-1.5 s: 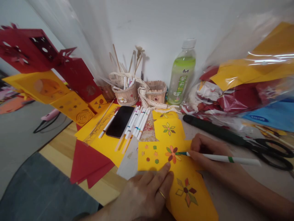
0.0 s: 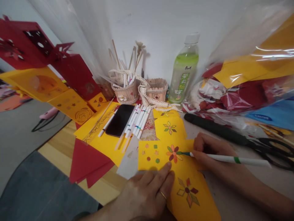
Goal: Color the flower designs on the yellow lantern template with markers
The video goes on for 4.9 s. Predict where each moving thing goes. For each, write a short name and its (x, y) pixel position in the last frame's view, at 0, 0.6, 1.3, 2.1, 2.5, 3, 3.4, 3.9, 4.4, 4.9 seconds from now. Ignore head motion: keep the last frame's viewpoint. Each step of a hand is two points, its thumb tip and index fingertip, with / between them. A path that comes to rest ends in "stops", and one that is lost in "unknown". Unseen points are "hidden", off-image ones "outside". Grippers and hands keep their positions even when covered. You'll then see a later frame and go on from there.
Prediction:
white marker with green tip: (224, 158) (220, 160) (224, 160) (227, 160) (224, 159) (231, 157) (234, 147) (235, 146) (237, 149) hidden
left hand: (165, 188)/(172, 173) (165, 189)/(173, 173) (166, 187)/(173, 173) (167, 188)/(173, 173) (166, 187)/(173, 172) (166, 187)/(173, 173) (166, 195)/(176, 182) (141, 195)/(148, 180) (125, 211)/(137, 199) outside
right hand: (192, 150)/(205, 158) (188, 151)/(200, 159) (190, 150)/(203, 158) (192, 151)/(205, 159) (192, 150)/(202, 157) (194, 146)/(206, 154) (199, 135)/(210, 145) (209, 127)/(212, 146) (211, 135)/(210, 145) unknown

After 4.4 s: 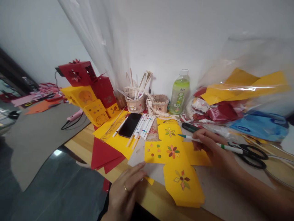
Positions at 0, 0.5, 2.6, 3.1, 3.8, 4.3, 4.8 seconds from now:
white marker with green tip: (210, 143) hidden outside (205, 159) (151, 128) hidden hidden
bunch of white markers: (143, 127) (143, 127) (143, 127) (143, 127) (143, 127) (144, 128) (145, 120)
left hand: (137, 181)/(146, 173) outside unknown
right hand: (195, 134)/(196, 142) (255, 197)/(244, 211) outside (216, 184)/(206, 185) (148, 127)/(150, 125) (139, 123)/(142, 120) unknown

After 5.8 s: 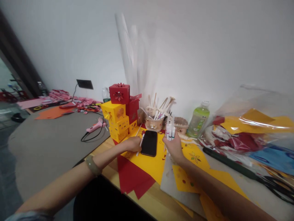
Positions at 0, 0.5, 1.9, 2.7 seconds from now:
bunch of white markers: (170, 133) (170, 131) (157, 107) (159, 112)
single white marker: (141, 143) (141, 137) hidden hidden
left hand: (142, 149)/(141, 146) (143, 141)/(142, 138) (161, 147)/(168, 147) (162, 150)/(170, 150)
right hand: (165, 130)/(166, 128) (164, 127)/(164, 125) (155, 101)/(157, 98) (154, 103)/(156, 100)

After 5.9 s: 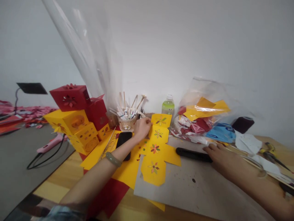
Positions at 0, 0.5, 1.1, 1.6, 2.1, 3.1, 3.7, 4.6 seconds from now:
yellow lantern template with flower designs: (155, 149) (157, 145) (162, 144) stops
long dark green craft knife: (200, 157) (211, 154) (213, 152) (210, 164) (215, 174) (200, 159) (193, 161) (192, 161)
left hand: (152, 121)/(150, 119) (149, 118)/(146, 117) (150, 119)/(148, 116) (150, 132)/(152, 130) (164, 188)/(165, 178) (161, 178)/(164, 173) (161, 173)/(164, 170) (161, 174)/(164, 171)
right hand: (218, 157)/(206, 153) (209, 151)/(208, 151) (191, 152)/(192, 154) (183, 160)/(184, 163) (183, 167)/(182, 167) (173, 158)/(174, 159) (171, 160)/(171, 160) (171, 160)/(169, 160)

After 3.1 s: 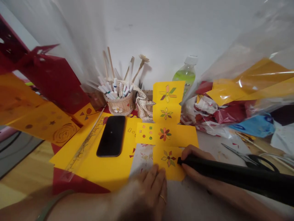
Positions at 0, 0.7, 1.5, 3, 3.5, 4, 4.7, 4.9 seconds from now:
long dark green craft knife: (237, 176) (219, 172) (216, 172) (216, 179) (216, 178) (223, 157) (210, 175) (207, 174)
left hand: (164, 192)/(167, 179) (164, 184)/(167, 175) (163, 185)/(167, 175) (164, 179)/(168, 172) (164, 181)/(168, 172) (165, 179)/(167, 171) (174, 188)/(171, 168) (173, 186)/(171, 168)
right hand: (183, 161)/(184, 162) (179, 160)/(179, 161) (178, 160)/(176, 161) (183, 165)/(180, 166) (184, 165)/(182, 166) (186, 152)/(187, 151) (180, 160)/(180, 158) (180, 160)/(180, 158)

